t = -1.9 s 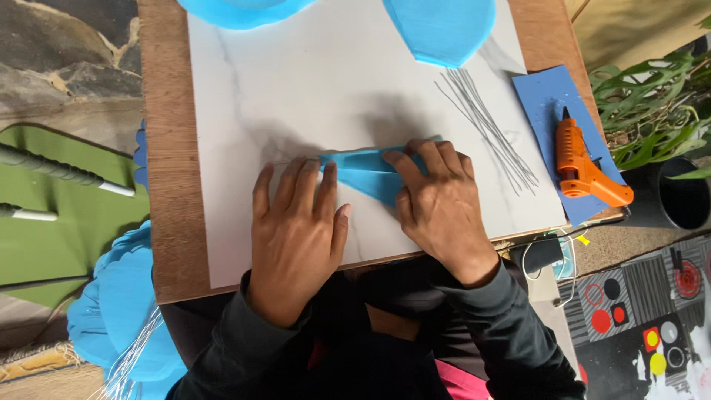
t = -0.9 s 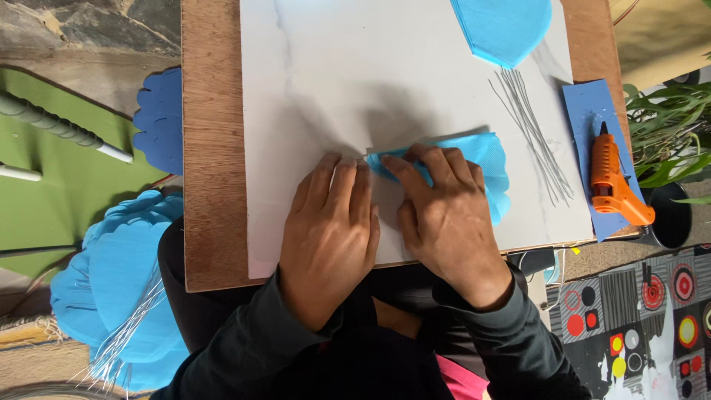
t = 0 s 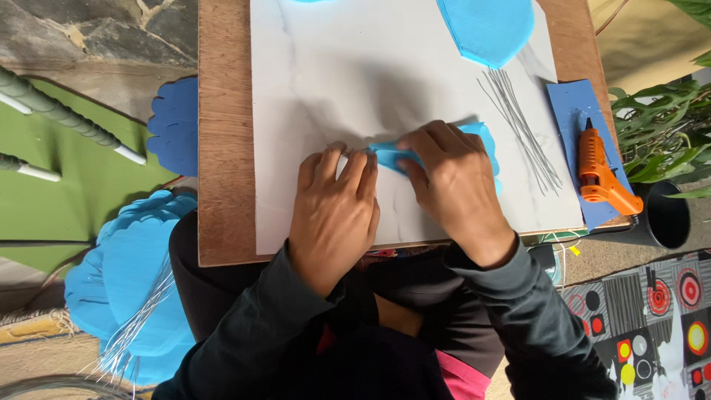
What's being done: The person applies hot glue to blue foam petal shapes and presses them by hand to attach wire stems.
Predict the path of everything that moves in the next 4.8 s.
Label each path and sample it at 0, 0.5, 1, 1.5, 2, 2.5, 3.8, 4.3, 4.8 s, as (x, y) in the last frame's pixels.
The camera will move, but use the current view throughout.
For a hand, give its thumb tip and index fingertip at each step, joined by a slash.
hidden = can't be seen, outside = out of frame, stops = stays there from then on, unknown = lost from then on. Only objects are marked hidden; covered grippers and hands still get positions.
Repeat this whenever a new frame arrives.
left hand: (369, 191)/(370, 157) (371, 196)/(374, 160) (371, 199)/(380, 165) (371, 201)/(381, 165) (370, 199)/(377, 156) (372, 194)/(380, 156) (374, 192)/(375, 162) (374, 193)/(377, 155) (376, 196)/(379, 145)
right hand: (403, 157)/(404, 147) (400, 172)/(395, 162) (405, 155)/(397, 140) (393, 149)/(378, 152) (406, 167)/(382, 155) (425, 172)/(398, 149) (410, 167)/(390, 146) (420, 184)/(399, 145) (462, 170)/(438, 142)

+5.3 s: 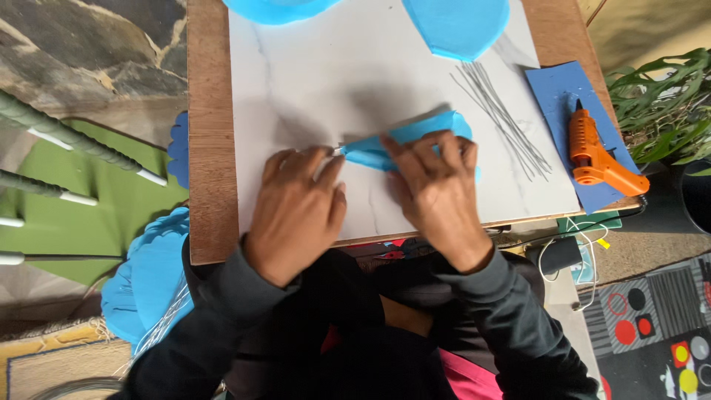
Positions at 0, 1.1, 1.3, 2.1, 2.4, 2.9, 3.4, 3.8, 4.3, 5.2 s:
light blue foam petal with wire stem: (417, 147) (422, 151) (423, 148) (428, 152) (429, 154) (431, 152) (428, 152) (416, 146) (406, 152) (396, 163)
orange hot glue gun: (593, 156) (593, 156) (593, 156) (593, 156) (593, 156) (592, 158) outside (632, 140) (441, 144) (424, 144)
left hand: (341, 188)/(345, 159) (354, 134)/(355, 136) (352, 135)/(354, 134) (371, 148)/(380, 143) (375, 150)/(382, 136) (377, 150)/(384, 135) (374, 151)/(383, 135) (364, 152)/(369, 120) (360, 163)/(363, 127) (359, 164)/(356, 132)
right hand: (391, 170)/(386, 134) (404, 196)/(383, 185) (406, 195)/(384, 186) (437, 195)/(421, 172) (632, 198)/(656, 140) (608, 182)/(619, 139) (697, 191)/(691, 174) (592, 186)/(582, 165) (425, 174)/(440, 159) (407, 171)/(420, 159)

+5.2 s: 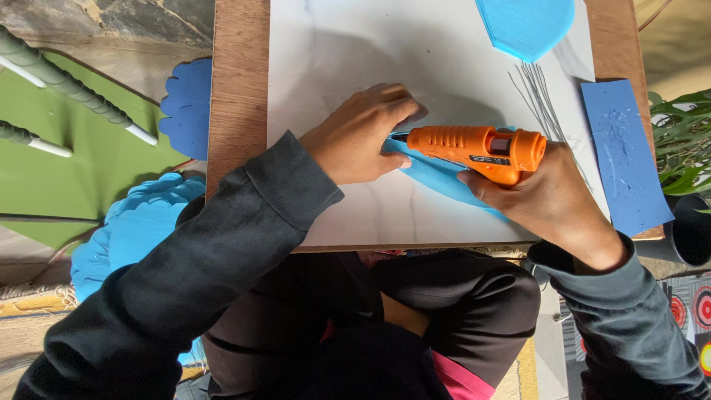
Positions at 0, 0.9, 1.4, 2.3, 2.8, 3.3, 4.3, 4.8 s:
orange hot glue gun: (483, 150) (480, 151) (482, 151) (477, 153) (487, 154) (497, 153) (512, 156) (517, 158)
right hand: (465, 179)/(482, 167) (470, 176)/(480, 163) (474, 174)/(486, 165) (478, 172)/(487, 167) (488, 174)/(493, 168) (494, 171)/(500, 164) (515, 172)/(529, 176) (519, 175)/(529, 176)

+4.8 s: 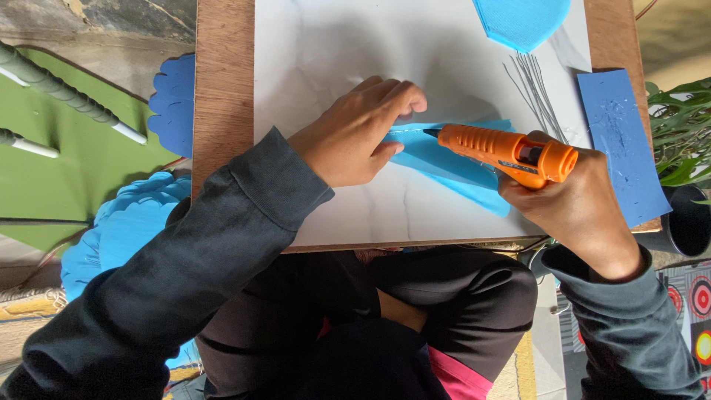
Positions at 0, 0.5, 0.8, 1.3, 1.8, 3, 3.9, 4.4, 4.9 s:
light blue foam petal with wire stem: (449, 161) (450, 158) (451, 155) (466, 156) (465, 157) (477, 152) (465, 141) (447, 138) (438, 143)
orange hot glue gun: (513, 152) (520, 153) (524, 156) (640, 179) (628, 165) stops
left hand: (393, 146)/(414, 117) (397, 147)/(412, 129) (396, 145)/(412, 125) (396, 143)/(410, 130) (398, 148)/(420, 120) (415, 165)/(419, 144) (427, 183)/(416, 149) (401, 194)/(399, 159) (397, 195)/(396, 160)
right hand: (516, 169)/(526, 170) (520, 170)/(531, 170) (528, 174)/(536, 171) (641, 183)/(650, 169) (605, 193)/(646, 164) (432, 165)/(424, 135) (422, 168)/(407, 137) (411, 157)/(388, 133) (403, 161)/(384, 134)

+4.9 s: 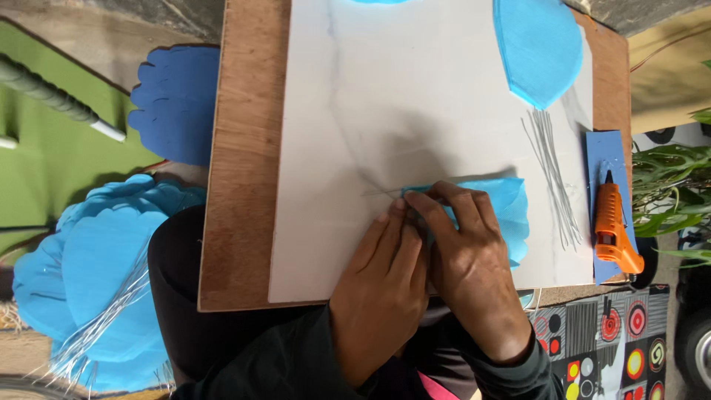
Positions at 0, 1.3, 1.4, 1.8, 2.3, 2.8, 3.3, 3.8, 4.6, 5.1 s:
light blue foam petal with wire stem: (470, 214) (485, 204) (485, 201) (486, 198) (485, 196) (485, 199) (485, 203) (484, 200) (487, 204) (486, 211)
left hand: (424, 263)/(425, 224) (433, 241)/(437, 198) (439, 240)/(437, 198) (446, 233)/(445, 203) (447, 238)/(446, 199) (445, 236)/(450, 203) (447, 242)/(450, 205) (448, 239)/(450, 202) (446, 243)/(444, 207) (447, 262)/(433, 229)
right hand: (429, 222)/(413, 194) (464, 217)/(447, 192) (462, 219)/(447, 190) (457, 211)/(446, 189) (463, 210)/(450, 188) (477, 213)/(456, 188) (473, 214)/(457, 189) (477, 221)/(465, 187) (450, 212)/(447, 188) (441, 226)/(431, 196)

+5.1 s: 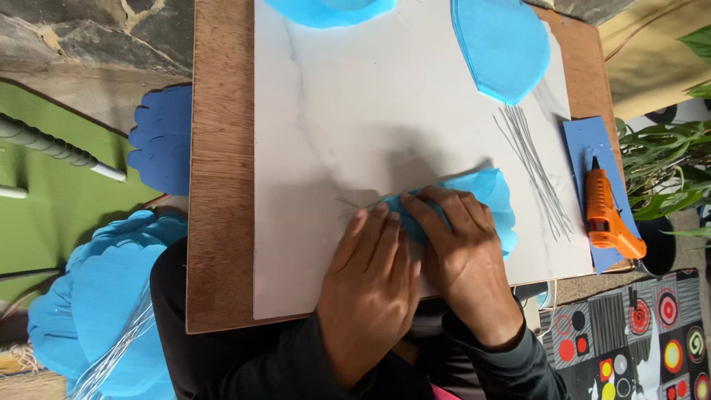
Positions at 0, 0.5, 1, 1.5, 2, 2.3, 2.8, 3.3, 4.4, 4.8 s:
light blue foam petal with wire stem: (455, 209) (451, 212) (444, 214) (438, 214) (444, 226) (454, 229) (456, 223) (456, 222) (474, 221) (474, 221)
left hand: (419, 262)/(406, 232) (407, 270)/(399, 238) (398, 262)/(392, 239) (383, 264)/(391, 243) (397, 269)/(402, 229) (401, 264)/(407, 232) (411, 262)/(422, 226) (410, 262)/(421, 225) (465, 269)/(449, 214) (461, 261)/(457, 220)
right hand: (417, 228)/(404, 200) (411, 223)/(403, 201) (399, 221)/(388, 202) (400, 226)/(380, 204) (461, 207)/(440, 188) (448, 228)/(434, 203) (445, 187)/(449, 184) (415, 191)/(422, 189) (460, 184)/(470, 179) (459, 185)/(468, 174)

